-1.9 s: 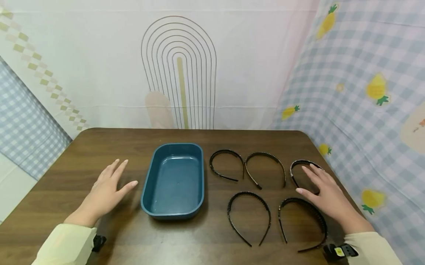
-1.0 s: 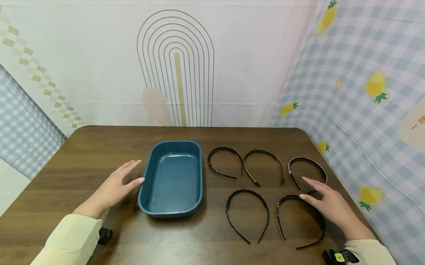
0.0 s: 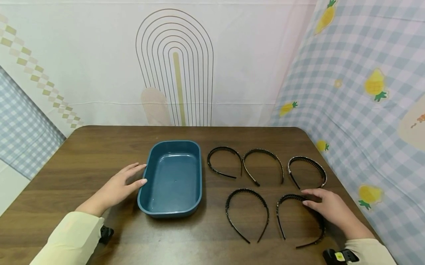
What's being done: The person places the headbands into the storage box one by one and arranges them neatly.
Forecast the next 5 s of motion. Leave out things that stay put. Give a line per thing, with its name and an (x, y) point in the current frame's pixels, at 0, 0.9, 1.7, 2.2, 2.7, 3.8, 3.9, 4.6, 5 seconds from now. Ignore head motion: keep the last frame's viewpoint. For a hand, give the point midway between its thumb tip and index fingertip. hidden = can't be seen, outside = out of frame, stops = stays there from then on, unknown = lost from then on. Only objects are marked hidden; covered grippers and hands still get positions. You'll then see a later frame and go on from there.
black toothed headband: (301, 220) (302, 218) (295, 207) (278, 196) (260, 181) (215, 162) (208, 161) (185, 163) (177, 166)
right hand: (303, 197) (306, 199) (299, 187) (281, 175) (264, 158) (220, 140) (215, 140) (193, 141) (185, 144)

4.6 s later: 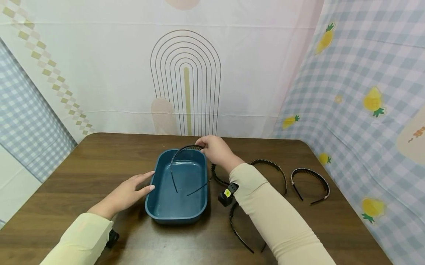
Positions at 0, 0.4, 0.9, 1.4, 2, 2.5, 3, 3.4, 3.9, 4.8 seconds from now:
black toothed headband: (191, 169) (184, 171) (179, 177) (180, 182) (180, 187) (181, 188) (180, 195) stops
right hand: (200, 148) (191, 151) (187, 157) (189, 163) (188, 166) (187, 168) (187, 166) (188, 159) (202, 157) (222, 175)

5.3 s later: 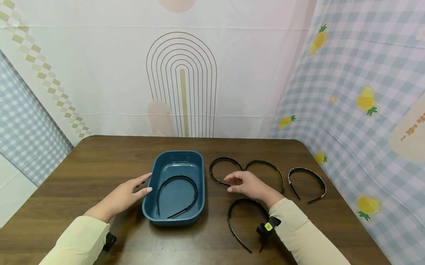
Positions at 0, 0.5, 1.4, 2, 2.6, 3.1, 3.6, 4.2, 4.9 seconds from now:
black toothed headband: (249, 225) (249, 225) (249, 225) (248, 223) (248, 223) (247, 223) (247, 221) (241, 216) (231, 203)
right hand: (228, 185) (235, 191) (244, 198) (245, 200) (245, 200) (245, 200) (244, 198) (241, 192) (233, 179)

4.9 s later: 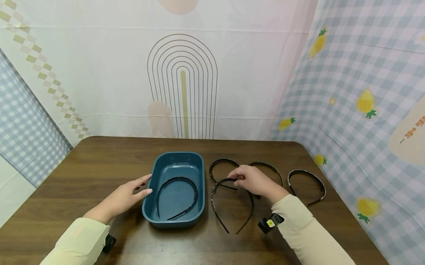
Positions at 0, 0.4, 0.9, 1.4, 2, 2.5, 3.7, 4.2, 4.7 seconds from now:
black toothed headband: (232, 205) (226, 197) (218, 189) (210, 184) (199, 180) (191, 179) (178, 189) (180, 193) (180, 198)
right hand: (233, 180) (227, 174) (221, 167) (213, 162) (204, 159) (197, 159) (184, 169) (183, 172) (183, 173)

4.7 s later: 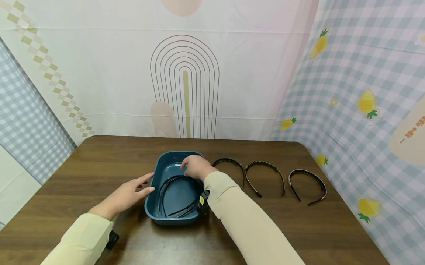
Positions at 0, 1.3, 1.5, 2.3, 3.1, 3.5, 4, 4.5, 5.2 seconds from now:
right hand: (185, 171) (195, 160) (202, 160) (225, 163) (251, 161) (263, 162) (277, 164) (288, 166) (300, 169)

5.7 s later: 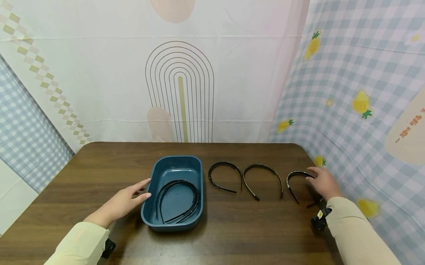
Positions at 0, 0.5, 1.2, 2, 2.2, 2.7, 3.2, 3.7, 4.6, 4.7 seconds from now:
black headband with silver trim: (305, 189) (305, 189) (307, 189) (308, 189) (307, 189) (306, 185) (302, 178) (290, 175) (265, 172) (261, 171)
right hand: (308, 173) (313, 177) (318, 181) (321, 183) (320, 183) (321, 179) (318, 172) (304, 166) (277, 162) (273, 162)

